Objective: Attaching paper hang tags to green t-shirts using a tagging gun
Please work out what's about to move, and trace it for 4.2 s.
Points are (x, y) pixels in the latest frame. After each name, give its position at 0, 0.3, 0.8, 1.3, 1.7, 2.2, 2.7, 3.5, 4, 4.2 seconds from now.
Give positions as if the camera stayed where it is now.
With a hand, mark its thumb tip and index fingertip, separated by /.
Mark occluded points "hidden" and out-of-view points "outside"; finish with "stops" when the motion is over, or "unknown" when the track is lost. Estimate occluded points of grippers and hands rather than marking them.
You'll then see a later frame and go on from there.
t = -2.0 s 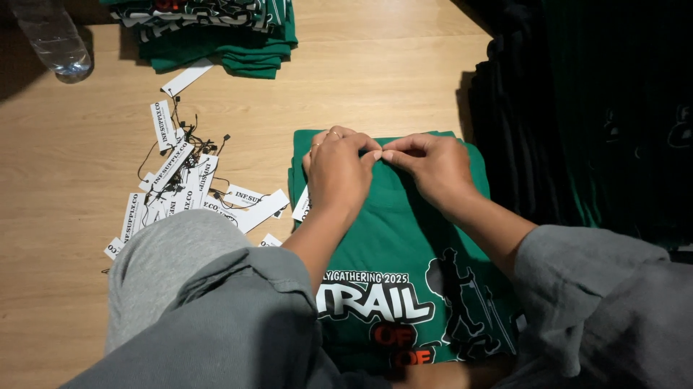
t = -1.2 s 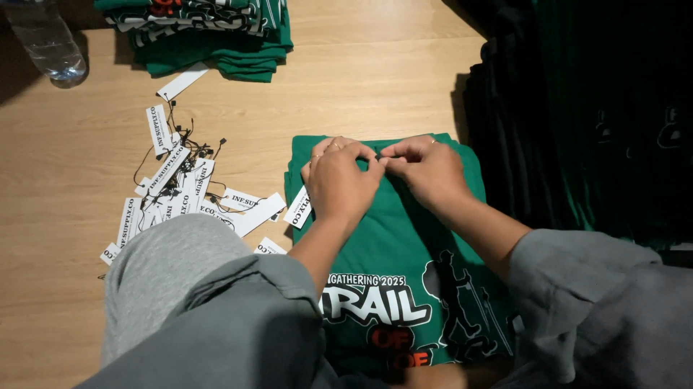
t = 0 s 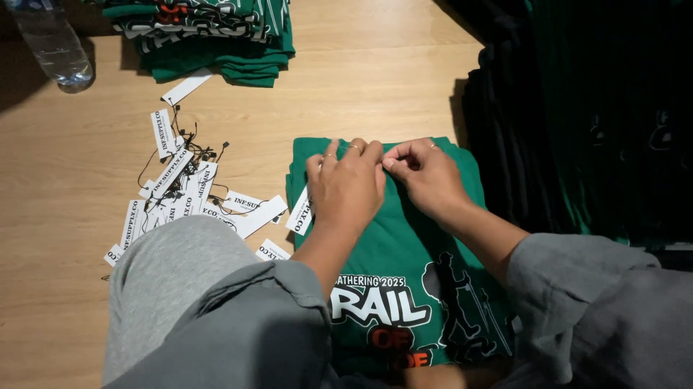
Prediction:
white paper hang tag: (300, 211) (300, 210) (307, 197) (372, 204) (382, 206) (378, 202) (375, 177) stops
left hand: (375, 168)/(374, 167) (373, 167)/(371, 165) (372, 167)/(370, 163) (363, 189)/(357, 190) (391, 195)/(355, 173) (392, 212)/(385, 179) (372, 196)/(374, 176) (368, 187)/(372, 171) stops
right hand: (386, 164)/(389, 160) (401, 152)/(401, 150) (480, 142)/(480, 138) (416, 177)/(414, 174) (408, 195)/(414, 183) (428, 194)/(429, 186) (412, 206)/(401, 195) (375, 224)/(386, 216) (376, 226)/(393, 220) (374, 223)/(395, 221)

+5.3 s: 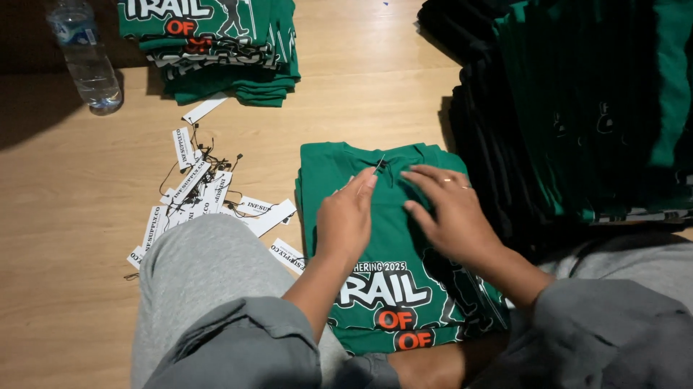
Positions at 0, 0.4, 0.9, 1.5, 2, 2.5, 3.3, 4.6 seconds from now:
white paper hang tag: (378, 169) (390, 193) (386, 190) (386, 190) (380, 183) (383, 184) (386, 190) (387, 188)
left hand: (372, 179)/(372, 171) (388, 190)/(386, 164) (399, 193)/(385, 153) (411, 225)/(369, 166) (389, 198)/(388, 166) (403, 198)/(388, 177) (409, 234)/(358, 180) (402, 220)/(394, 178)
right hand: (409, 205)/(403, 175) (401, 214)/(396, 188) (434, 183)/(426, 164) (416, 195)/(420, 166) (421, 210)/(390, 183) (418, 218)/(402, 181) (422, 238)/(418, 201) (419, 228)/(412, 209)

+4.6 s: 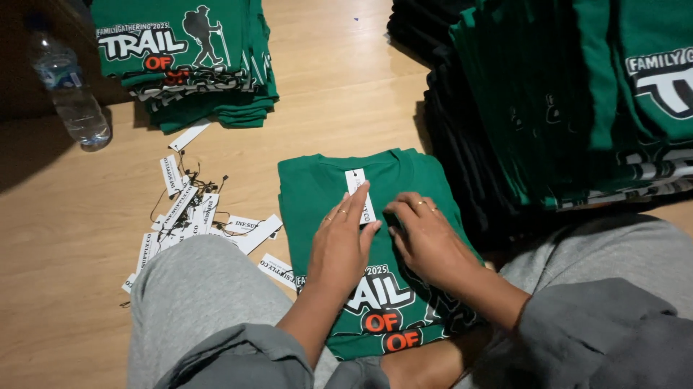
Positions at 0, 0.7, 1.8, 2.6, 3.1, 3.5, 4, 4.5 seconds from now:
white paper hang tag: (361, 196) (354, 184) (350, 181) (346, 180) (345, 182) (349, 191) stops
left hand: (378, 225)/(366, 185) (361, 207)/(362, 186) (356, 203)/(358, 184) (354, 201)/(358, 185) (360, 202)/(361, 186) (378, 219)/(363, 191) (319, 181)/(294, 166) (303, 173)/(293, 167)
right hand: (396, 231)/(387, 213) (380, 238)/(361, 196) (361, 214)/(368, 205) (357, 215)/(362, 209) (365, 211)/(379, 202) (381, 227)/(371, 203) (405, 173)/(411, 156) (398, 167)/(408, 157)

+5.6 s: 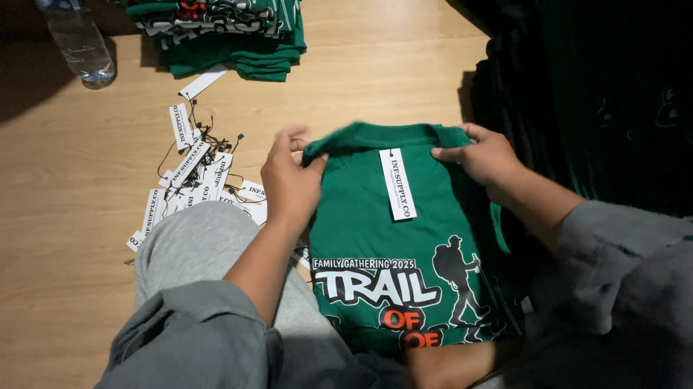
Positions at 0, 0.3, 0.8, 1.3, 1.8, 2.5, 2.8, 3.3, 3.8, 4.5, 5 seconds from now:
green printed t-shirt: (392, 229) (395, 233) (398, 216) (402, 208) (407, 209) (410, 214) (425, 177) outside outside outside outside
left hand: (321, 162)/(307, 132) (323, 172)/(330, 156) (318, 137)/(290, 131) (326, 158)/(305, 139) (329, 190)/(348, 159) (346, 202)/(342, 150) (361, 166)/(360, 91) outside outside outside outside
right hand: (433, 156)/(440, 135) (448, 159)/(453, 131) (457, 128)/(469, 108) (454, 150)/(461, 150) (453, 189)/(458, 187) (478, 206)/(464, 165) (527, 171)/(518, 111) outside unknown

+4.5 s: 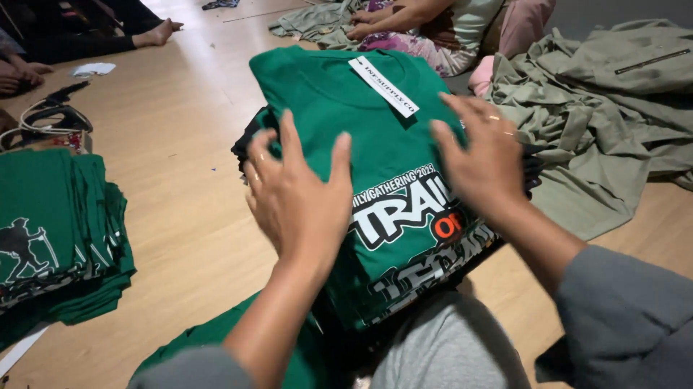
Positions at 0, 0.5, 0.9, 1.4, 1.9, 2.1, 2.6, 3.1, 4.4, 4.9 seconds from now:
left hand: (343, 140)/(287, 115) (341, 156)/(318, 111) (258, 306)/(227, 282) outside/(227, 384) outside outside outside outside outside outside
right hand: (436, 124)/(443, 96) (351, 170)/(343, 125) (330, 184)/(332, 136) outside outside stops

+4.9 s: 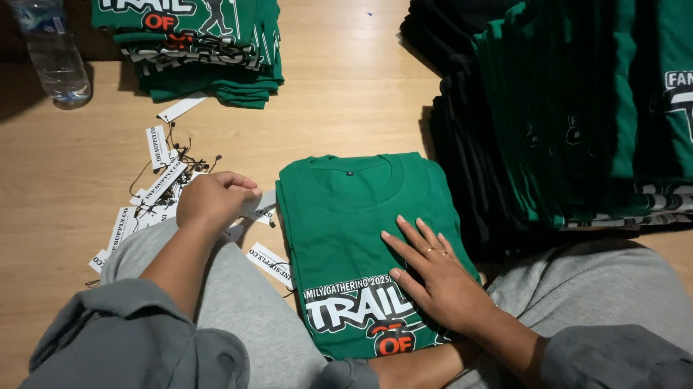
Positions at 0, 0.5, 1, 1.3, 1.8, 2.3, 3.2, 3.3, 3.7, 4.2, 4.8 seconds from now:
white paper hang tag: (270, 264) (270, 264) (270, 264) (270, 264) (270, 264) (281, 273) (272, 227) (288, 232) (289, 236) (280, 212) (278, 212)
left hand: (256, 194)/(255, 192) (244, 170)/(238, 168) (375, 255)/(373, 252) (295, 199)/(293, 201) (233, 179)/(241, 176) (270, 254)/(275, 256) (353, 205)/(346, 208) (384, 227)/(380, 228) (369, 234)/(385, 218) (354, 193)/(352, 189) (340, 177)/(340, 178)
right hand: (395, 273)/(384, 234) (395, 273)/(383, 234) (353, 274)/(348, 221) (363, 259)/(355, 265) (367, 261)/(356, 261) (366, 266)/(357, 264) (385, 235)/(369, 234) (395, 216)/(378, 231) (379, 233)/(380, 238) (362, 188)/(365, 198) (352, 173)/(353, 171)

